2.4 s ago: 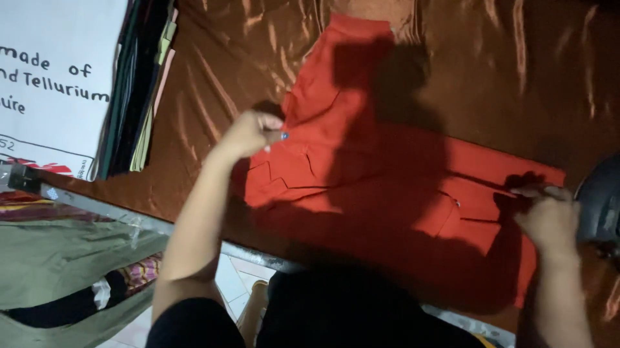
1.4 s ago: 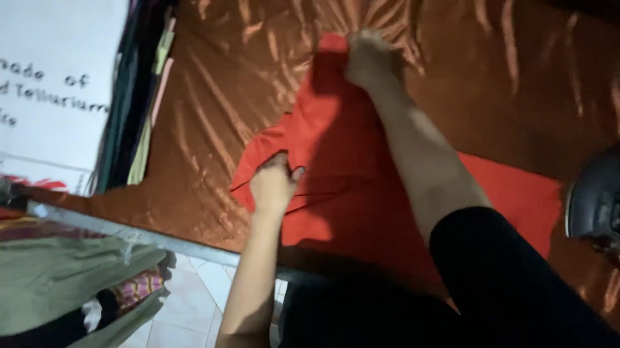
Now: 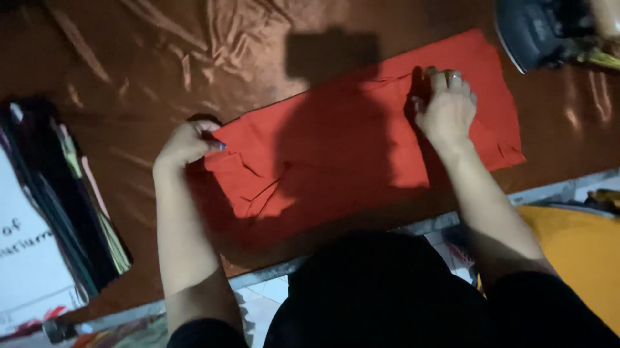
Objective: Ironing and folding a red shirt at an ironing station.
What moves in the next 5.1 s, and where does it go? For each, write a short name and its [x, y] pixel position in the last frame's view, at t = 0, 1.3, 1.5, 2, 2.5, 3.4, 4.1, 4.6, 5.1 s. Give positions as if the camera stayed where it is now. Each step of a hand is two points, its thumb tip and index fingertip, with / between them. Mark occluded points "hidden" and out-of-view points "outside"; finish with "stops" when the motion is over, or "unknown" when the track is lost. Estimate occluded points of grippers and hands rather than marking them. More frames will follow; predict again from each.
red shirt: [358, 140] [353, 154] [355, 152] [346, 150] [343, 156] [320, 160] [323, 158] [323, 164] [334, 155]
left hand: [221, 149]/[218, 133] [211, 162]/[199, 143] [194, 142]/[196, 134] [194, 143]/[194, 134] [166, 185]/[167, 176] [221, 236]/[216, 241] [205, 234]/[206, 227] [226, 253]/[224, 248] [230, 253]/[224, 253]
right hand: [409, 104]/[420, 85] [296, 165]/[290, 158] [290, 171]/[283, 164] [293, 174]/[279, 162] [287, 180]/[273, 162] [247, 221]/[226, 219] [238, 256]/[232, 257] [277, 218]/[265, 219] [292, 239]/[280, 231]

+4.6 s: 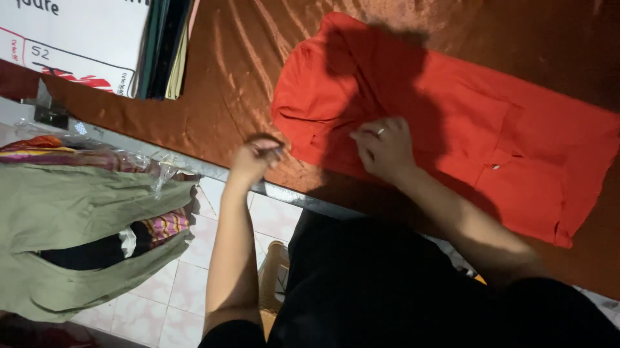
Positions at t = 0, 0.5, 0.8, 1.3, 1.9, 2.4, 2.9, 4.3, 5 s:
red shirt: [436, 126] [438, 127] [450, 131] [445, 132] [469, 142] [456, 139] [483, 147] [438, 136] [423, 131]
left hand: [273, 146]/[274, 141] [279, 149]/[274, 145] [412, 134]/[417, 116] [475, 167]/[490, 146] [506, 174]/[514, 149] [551, 233]/[578, 207] [524, 204]/[535, 173] [332, 29]/[324, 14] [304, 4]/[313, 2]
right hand: [358, 144]/[351, 137] [353, 172]/[349, 158] [482, 148]/[494, 131] [569, 164]/[569, 152] [565, 176]/[566, 166] [587, 116]/[606, 91] [568, 145]/[587, 116] [300, 163]/[310, 126] [328, 169]/[315, 133]

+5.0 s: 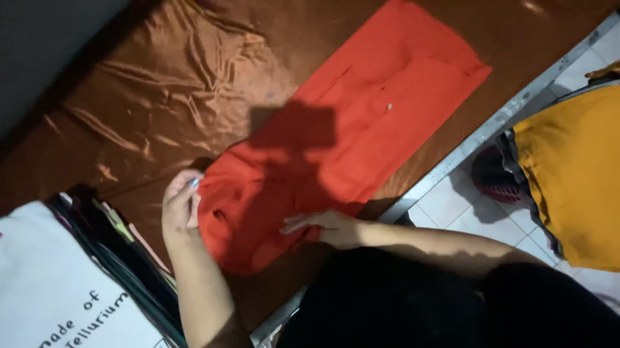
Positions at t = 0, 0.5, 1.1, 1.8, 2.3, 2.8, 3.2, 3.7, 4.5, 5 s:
red shirt: [339, 140] [412, 82] [409, 69] [356, 88] [359, 94] [356, 95] [348, 88] [353, 63] [344, 85] [347, 85]
left hand: [198, 182]/[200, 174] outside [343, 69]/[328, 65] [326, 160]/[313, 160] [310, 134]/[298, 140] [270, 62]/[271, 64] [258, 58]/[252, 57] [345, 93]/[344, 76] [408, 146]/[405, 116] [425, 117]/[414, 91]
right hand: [324, 234]/[290, 229] [460, 125]/[432, 121] [492, 65]/[475, 61] [417, 69]/[423, 58] [430, 90]/[438, 86] [380, 12]/[380, 10] [373, 2]/outside [392, 34]/[392, 13] [434, 126]/[441, 124] outside

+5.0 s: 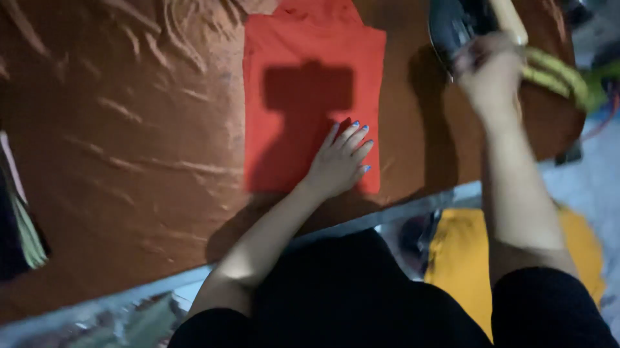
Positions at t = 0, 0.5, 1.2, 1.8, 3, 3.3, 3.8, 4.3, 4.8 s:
red shirt: [312, 104] [322, 98] [317, 102] [317, 102] [317, 102] [317, 102] [315, 116] [314, 134] [311, 137]
black iron with wooden handle: [470, 27] [465, 25] [334, 126] [298, 109] [381, 100] [445, 45] [448, 52] stops
left hand: [365, 173]/[367, 144] [280, 161]/[259, 145] [258, 164]/[244, 149] [215, 165]/[191, 153] [259, 153]/[239, 150] [261, 155]/[245, 151] [267, 166]/[261, 161] [266, 106]/[242, 109] [258, 112]/[254, 106]
right hand: [462, 65]/[465, 64] [469, 17]/[484, 28] [341, 126]/[353, 108] [296, 108]/[304, 92] [391, 98]/[407, 90] [452, 34]/[480, 22] [374, 173]/[383, 162] [356, 95]/[377, 102] [350, 92]/[357, 83]

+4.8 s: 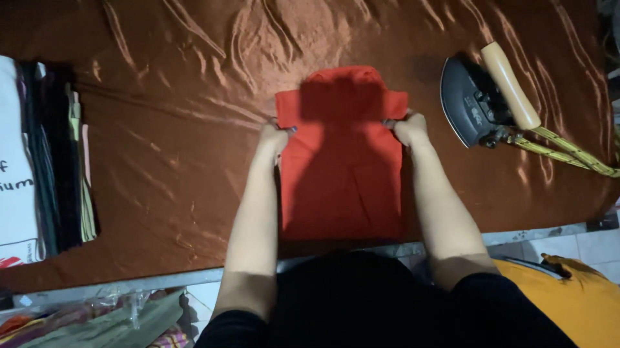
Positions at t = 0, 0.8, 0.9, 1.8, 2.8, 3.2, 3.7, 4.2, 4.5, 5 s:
red shirt: [341, 159] [348, 154] [348, 155] [349, 160] [233, 218] outside outside outside outside outside
left hand: [296, 130]/[293, 123] [302, 201]/[294, 189] [301, 196]/[299, 186] [306, 182]/[293, 184] [111, 235]/[132, 202] outside outside outside outside outside
right hand: [386, 123]/[394, 115] [394, 198]/[398, 185] [400, 197]/[398, 185] [394, 180]/[400, 179] [307, 169]/[292, 150] outside outside/[5, 163] [26, 242]/[44, 240] [64, 195]/[71, 195] [20, 72]/[26, 64]

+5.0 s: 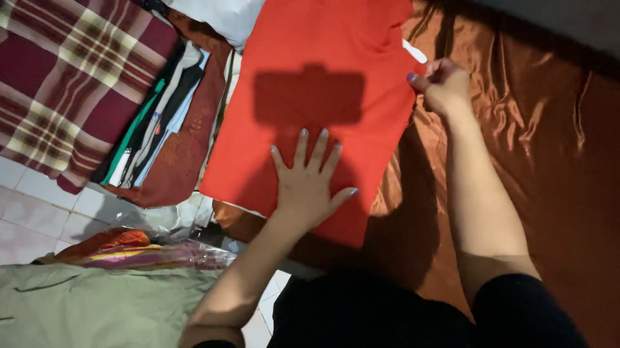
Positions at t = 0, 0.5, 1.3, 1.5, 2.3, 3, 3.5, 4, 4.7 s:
red shirt: [310, 116] [321, 115] [314, 115] [315, 114] [317, 108] [318, 114] [313, 114] [309, 111] [316, 129]
left hand: [350, 190]/[335, 141] outside outside outside outside [322, 3]/outside outside [250, 26]/[237, 9] [195, 177]/[194, 174]
right hand: [416, 72]/[429, 70] [387, 14]/[391, 6] [389, 17]/[396, 26] [397, 14]/[402, 15] [400, 20]/[397, 15] [422, 53]/[426, 52] [415, 68]/[421, 61] [412, 93]/[419, 96] [359, 226]/[355, 227]

